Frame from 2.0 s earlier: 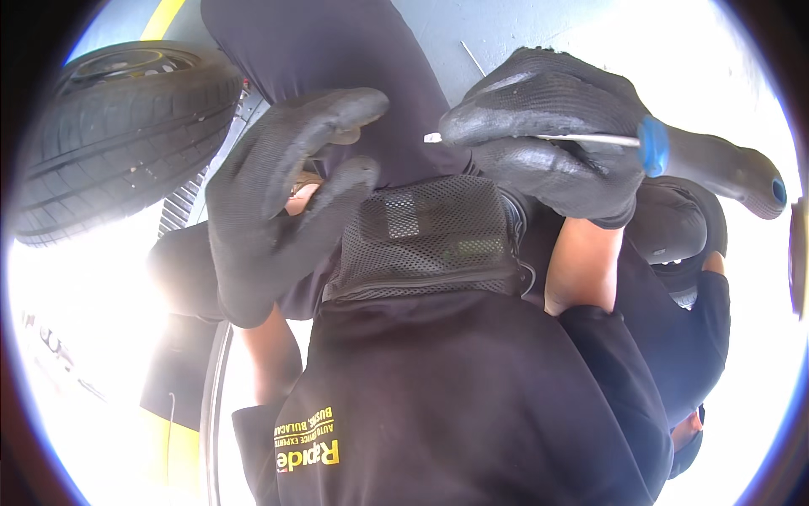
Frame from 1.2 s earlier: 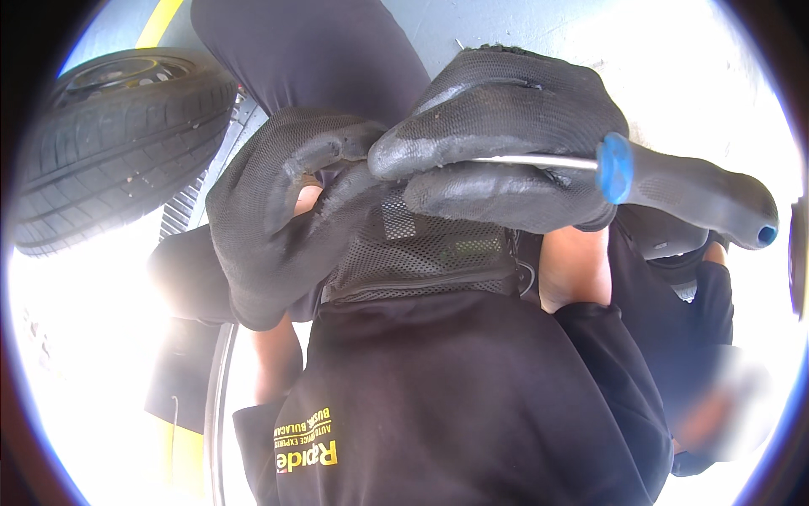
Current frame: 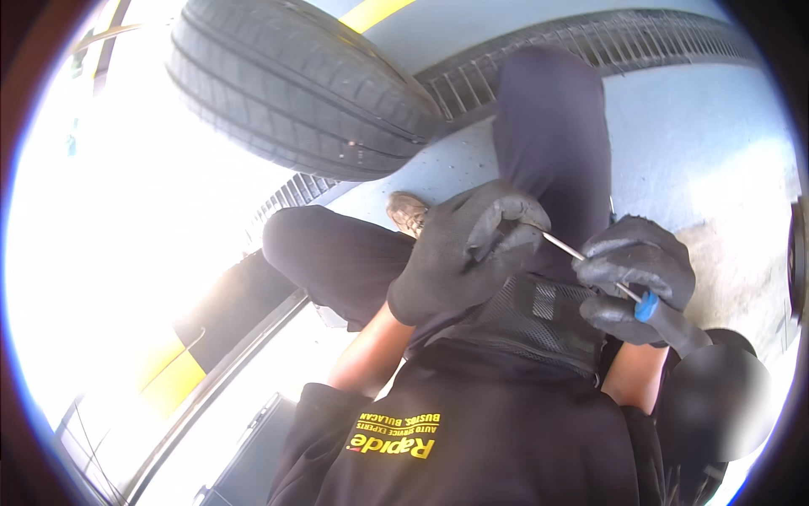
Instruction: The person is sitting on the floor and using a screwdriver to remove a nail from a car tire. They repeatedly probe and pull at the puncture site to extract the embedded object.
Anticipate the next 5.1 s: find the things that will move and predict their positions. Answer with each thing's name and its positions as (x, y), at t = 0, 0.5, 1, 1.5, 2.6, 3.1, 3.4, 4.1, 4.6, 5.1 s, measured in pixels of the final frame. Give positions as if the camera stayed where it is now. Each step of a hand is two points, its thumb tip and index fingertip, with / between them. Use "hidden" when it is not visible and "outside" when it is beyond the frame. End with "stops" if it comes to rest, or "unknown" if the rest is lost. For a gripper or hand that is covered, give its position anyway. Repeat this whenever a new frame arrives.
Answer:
screwdriver with gray and blue handle: (646, 307) (662, 215) (647, 112) (676, 113) (687, 95) (700, 85) (698, 92) (719, 117) (698, 108) (602, 126)
car tire on wheel: (303, 89) (303, 89) (303, 89) (303, 89) (303, 89) (303, 89) (303, 89) (363, 113) (390, 118) (410, 112)
left hand: (522, 222)/(537, 217) (449, 193)/(456, 158) (231, 299)/(165, 238) (251, 302)/(195, 222) (292, 229)/(280, 132) (303, 176)/(305, 86) (312, 101)/(317, 51) (321, 82)/(303, 58) (366, 134)/(335, 77) (269, 85)/(228, 79)
right hand: (577, 306)/(593, 263) (607, 190)/(604, 159) (602, 108)/(579, 71) (612, 85)/(614, 62) (664, 69)/(594, 36) (668, 39)/(601, 20) (672, 55)/(613, 34) (685, 74)/(638, 56) (669, 79)/(629, 66) (522, 122)/(521, 104)

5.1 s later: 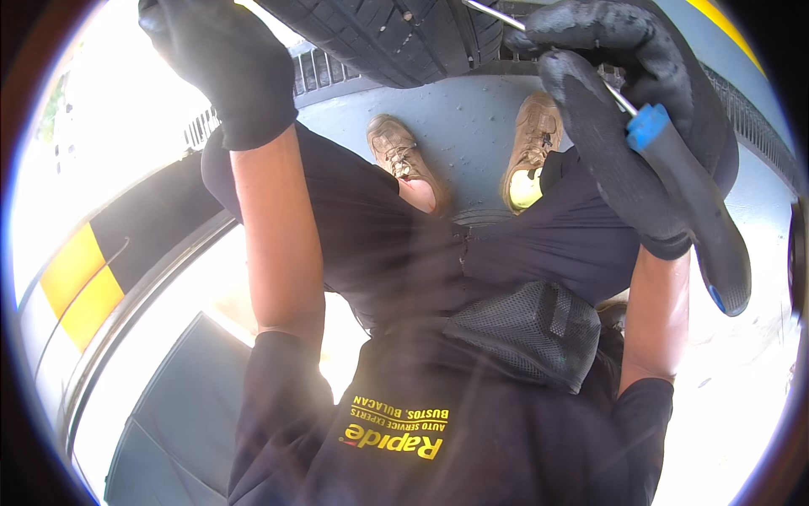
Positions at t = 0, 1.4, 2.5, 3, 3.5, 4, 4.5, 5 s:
screwdriver with gray and blue handle: (648, 128) hidden hidden hidden hidden hidden hidden outside
car tire on wheel: (386, 32) hidden hidden hidden hidden hidden outside outside

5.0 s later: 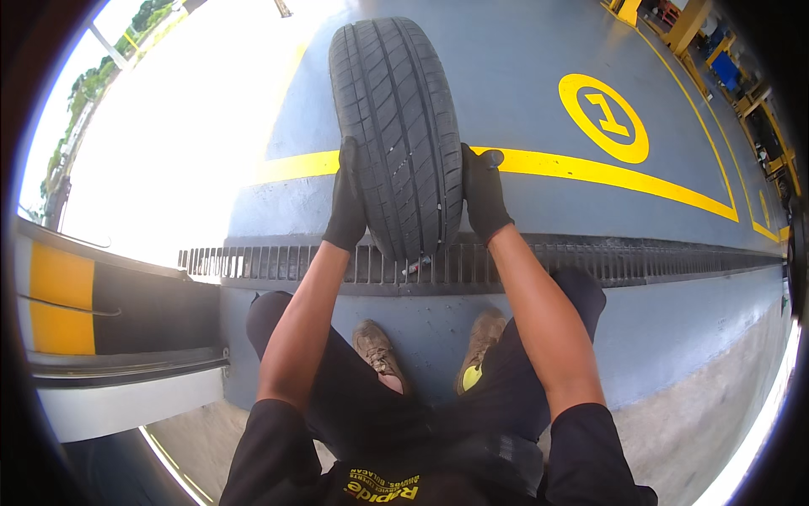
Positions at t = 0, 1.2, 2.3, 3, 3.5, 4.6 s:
screwdriver with gray and blue handle: (488, 159) (472, 108) (439, 66) (457, 123) (431, 71) (480, 159)
left hand: (347, 142)/(368, 139) (372, 146)/(370, 141) (370, 152)/(367, 142) (363, 148)/(368, 145) stops
right hand: (463, 146)/(450, 156) (454, 63)/(454, 103) (435, 31)/(428, 64) (434, 84)/(433, 115) (423, 45)/(426, 84) (440, 125)/(450, 150)

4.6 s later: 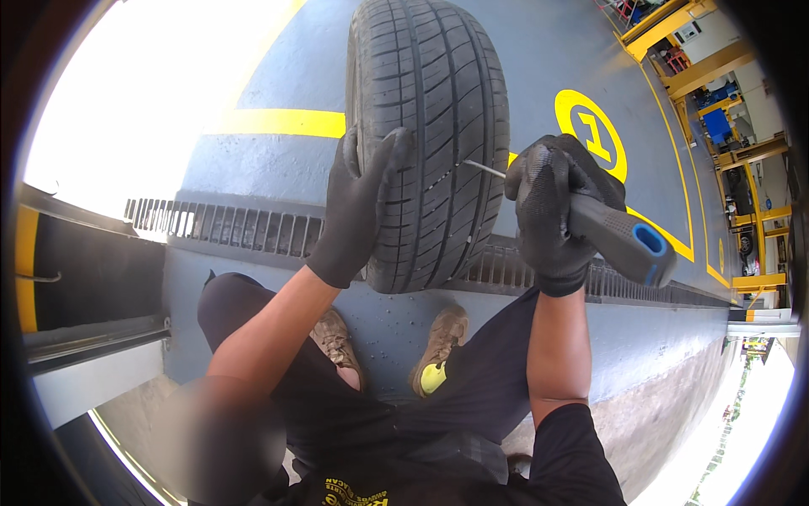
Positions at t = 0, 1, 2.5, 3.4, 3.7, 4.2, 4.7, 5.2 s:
screwdriver with gray and blue handle: (562, 205) (561, 121) (557, 147) (553, 145) (514, 120) (555, 162) (528, 132) (536, 145)
car tire on wheel: (427, 142) (435, 153) (431, 163) (428, 174) (429, 178) (422, 173) (423, 186) (431, 187)
left hand: (398, 137)/(393, 131) (397, 139)/(392, 132) (395, 138)/(394, 132) (387, 139)/(393, 135) (400, 160)/(392, 145) (384, 142)/(389, 133) (385, 154)/(393, 137) (395, 164)/(396, 143)
right hand: (533, 152)/(525, 179) (557, 104)/(536, 111) (564, 109)/(533, 113) (553, 118)/(521, 134) (514, 72)/(496, 102) (554, 122)/(531, 134) (534, 92)/(504, 116) (548, 110)/(519, 133)

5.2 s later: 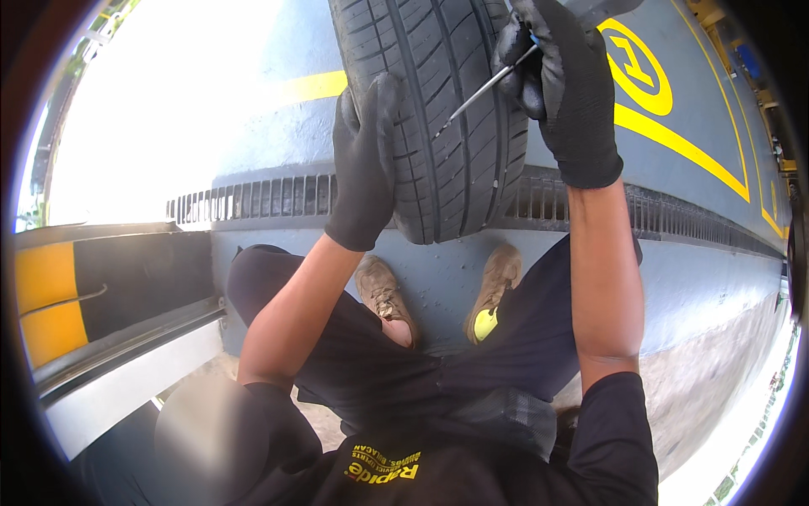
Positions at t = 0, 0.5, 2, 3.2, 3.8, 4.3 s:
screwdriver with gray and blue handle: (536, 42) (538, 38) (550, 84) (554, 57) (571, 82) (542, 101)
car tire on wheel: (432, 114) (425, 100) (431, 91) (431, 99) (427, 100) (429, 110)
left hand: (380, 95)/(387, 76) (376, 87)/(379, 73) (388, 84)/(381, 78) (394, 87)/(387, 76) (379, 85)/(378, 65) (389, 83)/(388, 70)
right hand: outside/(512, 33) outside (604, 33)/(621, 14) outside (655, 6)/outside (704, 39)/(630, 11)

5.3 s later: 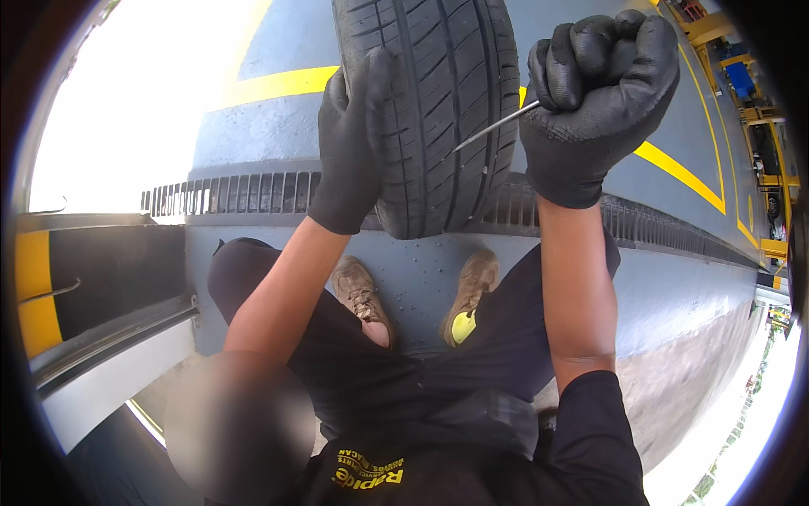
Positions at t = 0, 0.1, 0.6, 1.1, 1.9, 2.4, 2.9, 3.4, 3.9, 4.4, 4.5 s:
screwdriver with gray and blue handle: (551, 99) (546, 103) (522, 110) (499, 104) (520, 130) (488, 110) (543, 107) (547, 97) (540, 170) (499, 82) (499, 73)
car tire on wheel: (432, 111) (430, 114) (421, 116) (413, 110) (422, 118) (416, 123) (431, 121) (435, 121) (423, 105) (418, 108) (417, 109)
left hand: (376, 90)/(373, 54) (374, 85)/(372, 51) (356, 55)/(379, 56) (347, 68)/(368, 61) (364, 57)/(383, 66) (354, 56)/(378, 58) (369, 56)/(382, 62) (373, 56)/(384, 62) (382, 50)/(385, 61) (370, 60)/(375, 72) (376, 62)/(374, 69)
right hand: (662, 25)/(628, 22) (666, 36)/(626, 27) (667, 43)/(614, 32) (590, 22)/(556, 37) (675, 58)/(614, 60) (573, 16)/(544, 37) (665, 61)/(611, 57) (743, 85)/(667, 42) (649, 148)/(545, 130) outside/(570, 47) outside/(562, 40)

